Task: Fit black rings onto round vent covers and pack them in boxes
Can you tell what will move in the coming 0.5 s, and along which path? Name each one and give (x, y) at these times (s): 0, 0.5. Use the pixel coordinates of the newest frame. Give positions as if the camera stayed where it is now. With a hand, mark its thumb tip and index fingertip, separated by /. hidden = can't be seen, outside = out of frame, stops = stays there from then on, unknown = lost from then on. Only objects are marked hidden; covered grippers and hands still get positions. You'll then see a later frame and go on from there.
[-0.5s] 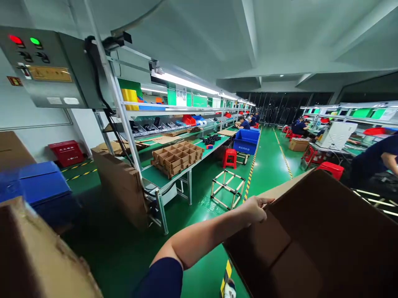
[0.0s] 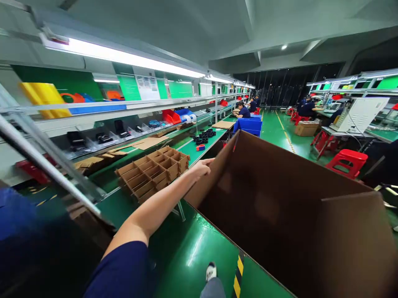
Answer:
large brown cardboard box: (280, 211) (232, 156)
left hand: (211, 175)/(218, 160) (199, 142)/(202, 139)

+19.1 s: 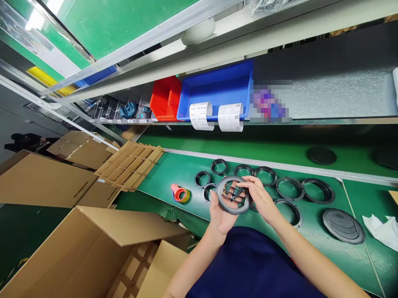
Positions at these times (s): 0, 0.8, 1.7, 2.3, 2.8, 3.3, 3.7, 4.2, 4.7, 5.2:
round black vent cover: (234, 195) (245, 193) (295, 181) (327, 181) stops
round black vent cover: (322, 155) (322, 155) (322, 155) (322, 155) (311, 145) (268, 159) (274, 186) (279, 198) (276, 191) (279, 189)
left hand: (213, 190)/(231, 182) (235, 182)/(249, 183) (289, 182)/(285, 174) (271, 187)/(271, 184) (262, 174)/(260, 175) (253, 158)/(264, 158) (255, 177)/(266, 171) (256, 182)/(271, 175) (261, 179)/(275, 186) (269, 178)/(281, 188)
right hand: (250, 187)/(237, 186) (238, 210)/(241, 182) (290, 188)/(305, 169) (313, 177)/(321, 168) (305, 143)/(306, 146) (282, 168)/(278, 164) (282, 182)/(267, 181) (304, 194)/(278, 188) (271, 211)/(268, 189) (271, 200)/(275, 174)

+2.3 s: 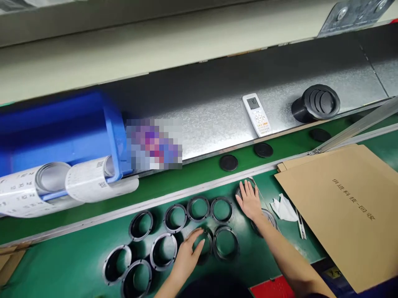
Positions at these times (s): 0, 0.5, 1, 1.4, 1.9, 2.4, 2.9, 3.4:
round black vent cover: (228, 162) (227, 163) (170, 246) outside outside outside (203, 266) (217, 220)
left hand: (204, 242)/(205, 233) (190, 229)/(192, 226) (158, 242)/(178, 222) outside/(181, 251) outside/(185, 261) (180, 263)/(199, 260) (194, 242)/(211, 243) (194, 232)/(205, 228)
right hand: (237, 195)/(240, 183) (223, 161)/(225, 163) (198, 232)/(197, 221) (193, 284)/(181, 279) outside/(191, 297) outside/(187, 286) (206, 271)/(200, 229) (212, 236)/(211, 205)

